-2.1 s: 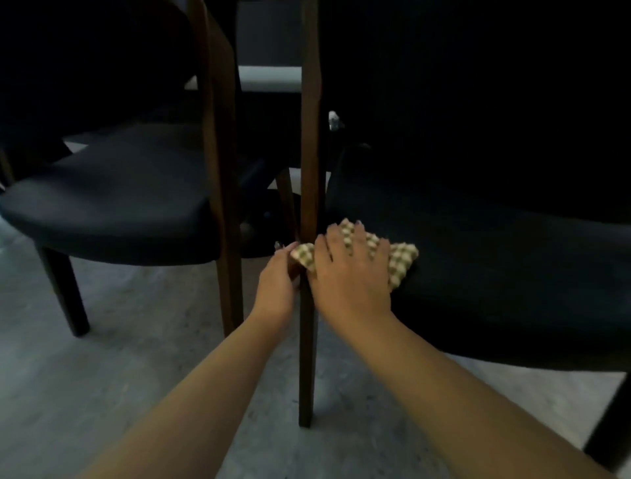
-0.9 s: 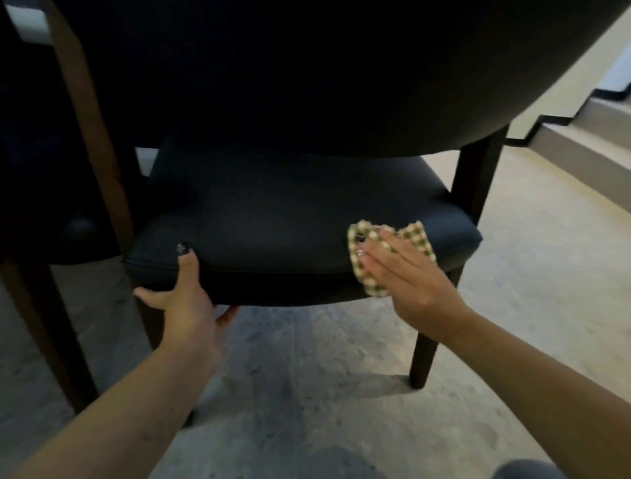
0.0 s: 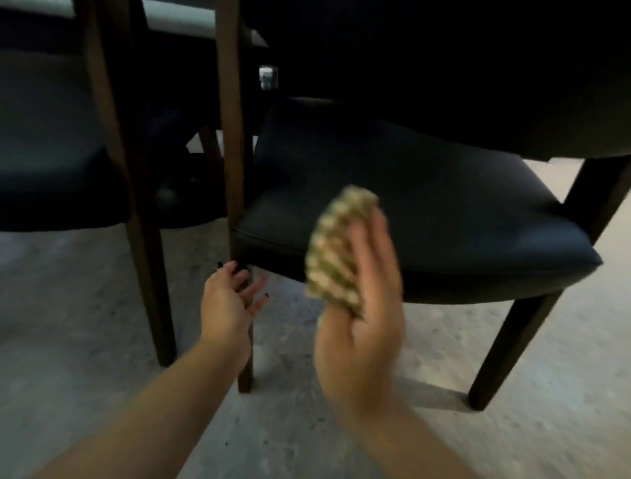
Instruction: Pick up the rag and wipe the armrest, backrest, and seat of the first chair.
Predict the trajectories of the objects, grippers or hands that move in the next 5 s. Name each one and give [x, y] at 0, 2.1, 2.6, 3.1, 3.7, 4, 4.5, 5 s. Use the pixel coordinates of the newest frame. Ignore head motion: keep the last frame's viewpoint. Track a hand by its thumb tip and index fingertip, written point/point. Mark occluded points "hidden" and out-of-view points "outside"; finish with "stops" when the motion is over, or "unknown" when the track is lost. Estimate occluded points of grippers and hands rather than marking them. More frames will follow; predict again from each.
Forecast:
checkered rag: [337, 249] hidden hidden outside outside outside outside [556, 125]
left hand: [228, 268]/[233, 261] [329, 44]/[382, 68] unknown

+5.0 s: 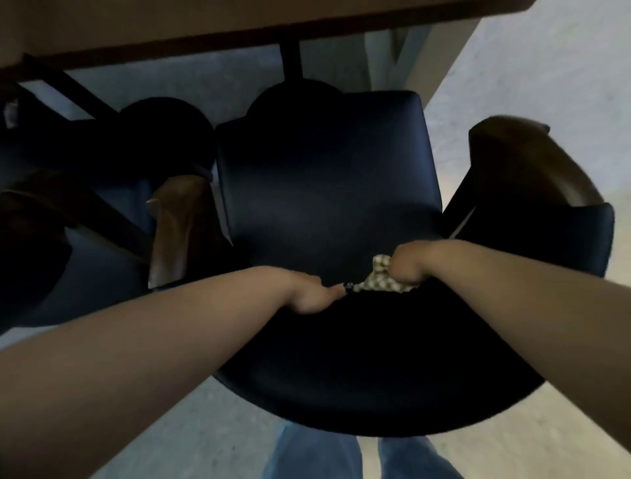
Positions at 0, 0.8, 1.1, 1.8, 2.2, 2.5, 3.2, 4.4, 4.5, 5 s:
checkered rag: [382, 278] [382, 321] [394, 375] [360, 359] [294, 366] [260, 363] [312, 417] [324, 381] [306, 392] [304, 404]
left hand: [346, 284]/[315, 285] [326, 321]/[311, 324] [332, 375]/[315, 380] [240, 383]/[236, 345] [201, 344]/[151, 338] [202, 343]/[137, 336] [199, 344]/[137, 339] [255, 438]/[277, 418] [259, 440]/[268, 430] [259, 451]/[264, 440]
right hand: [388, 269]/[398, 267] [382, 310]/[394, 307] [393, 367]/[409, 356] [370, 359]/[379, 368] [286, 349]/[284, 349] [249, 367]/[244, 376] [311, 402]/[301, 407] [322, 391]/[324, 383] [301, 403]/[301, 395] [304, 408]/[304, 420]

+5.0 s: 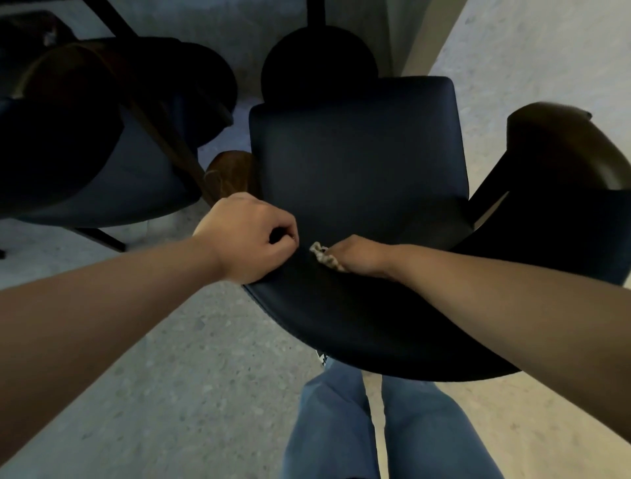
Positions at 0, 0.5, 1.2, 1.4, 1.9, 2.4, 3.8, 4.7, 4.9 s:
checkered rag: [326, 257] [326, 255] [325, 256] [329, 274] [349, 237] [358, 263] [417, 314] [378, 292] [356, 283]
left hand: [297, 231]/[298, 243] [297, 230]/[299, 241] [296, 228]/[296, 239] [295, 229]/[297, 238] [297, 229]/[296, 239] [296, 229]/[297, 238] [331, 252]/[326, 257] [329, 253]/[322, 264] [328, 256]/[322, 263]
right hand: [327, 259]/[326, 272] [322, 247]/[331, 246] [323, 255]/[323, 262] [329, 276]/[338, 288] [344, 225]/[355, 241] [360, 258]/[365, 274] [433, 335]/[408, 312] [395, 297]/[383, 298] [371, 296]/[360, 293]

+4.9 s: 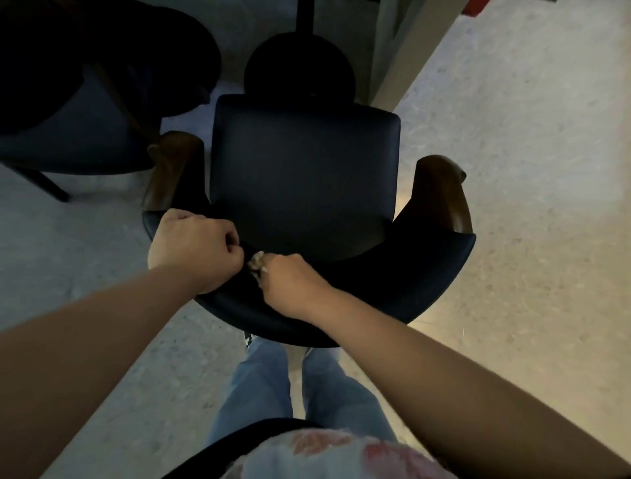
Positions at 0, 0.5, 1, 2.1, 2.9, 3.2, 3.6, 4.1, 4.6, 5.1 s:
checkered rag: [257, 265] [385, 239] [338, 256] [376, 235] [394, 273] [448, 233] [470, 196] [439, 225] [396, 206] [399, 153]
left hand: [237, 238]/[234, 243] [237, 236]/[234, 243] [237, 239]/[233, 245] [235, 238]/[231, 247] [235, 239]/[236, 248] [304, 248]/[307, 223] [437, 168]/[416, 160] [419, 147]/[417, 154] [393, 153]/[382, 120] [367, 159]/[364, 131]
right hand: [266, 277]/[261, 274] [395, 241]/[395, 243] [339, 255]/[348, 254] [386, 236]/[385, 240] [405, 310]/[395, 279] [444, 254]/[455, 228] [473, 209]/[467, 193] [448, 213]/[438, 218] [396, 196]/[396, 199] [399, 157]/[398, 162]

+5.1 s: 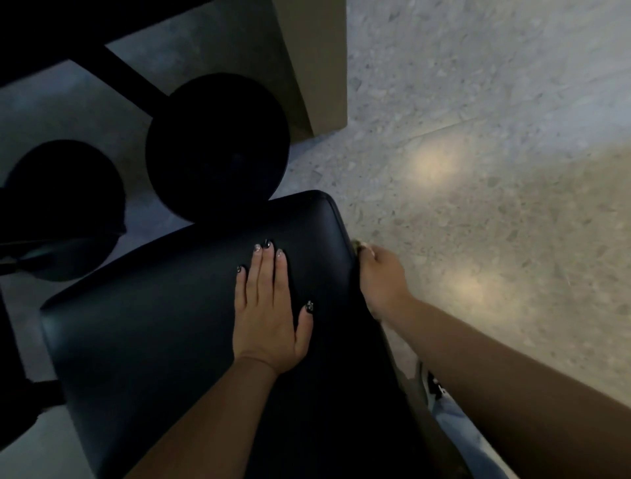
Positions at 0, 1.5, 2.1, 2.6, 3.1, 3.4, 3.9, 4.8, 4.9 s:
checkered rag: [361, 247] [184, 219] [64, 283] [54, 302] [76, 392] [49, 306] [88, 264] [184, 230] [134, 255]
left hand: [303, 300]/[275, 251] [189, 391]/[160, 301] [189, 366]/[163, 299] [141, 424]/[69, 457] [154, 459]/outside [150, 456]/[106, 472] [155, 429]/[94, 436] [83, 383]/[54, 380] [76, 389]/[54, 382]
right hand: [365, 249]/[364, 270] [178, 217]/[196, 217] [69, 281]/[84, 288] [54, 352]/[65, 347] [76, 448]/[88, 443] [48, 307]/[64, 299] [87, 261]/[104, 266] [160, 239]/[169, 239] [102, 274]/[114, 272]

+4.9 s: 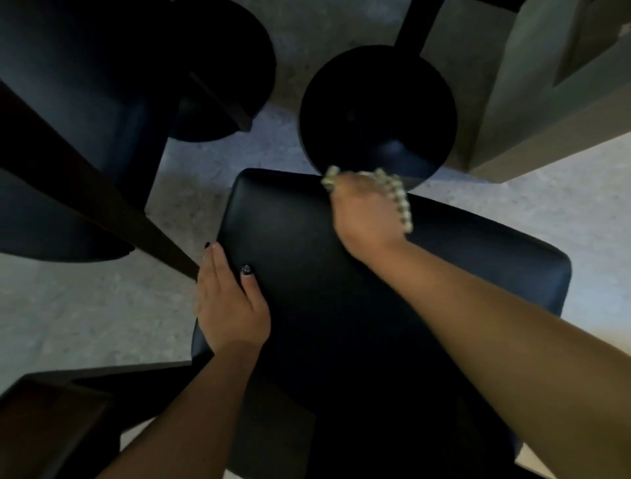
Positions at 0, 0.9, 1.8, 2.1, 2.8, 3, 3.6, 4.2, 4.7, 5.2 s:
checkered rag: [380, 193] [447, 223] [546, 267] [544, 268] [518, 299] [520, 299] [519, 292] [269, 194] [240, 342] [381, 184]
left hand: [243, 269]/[213, 246] [244, 274]/[214, 247] [248, 276]/[213, 246] [245, 275]/[212, 246] [243, 265]/[215, 236] [247, 260]/[212, 236] [233, 267]/[239, 222] [178, 243]/[208, 223] [214, 246]/[238, 187] [215, 259]/[236, 186]
right hand: [341, 189]/[338, 190] [418, 241]/[418, 211] [526, 276]/[556, 262] [525, 278]/[556, 263] [478, 296]/[517, 281] [478, 295]/[514, 278] [488, 281]/[521, 267] [236, 220]/[228, 183] [223, 379]/[208, 352] [353, 194]/[356, 161]

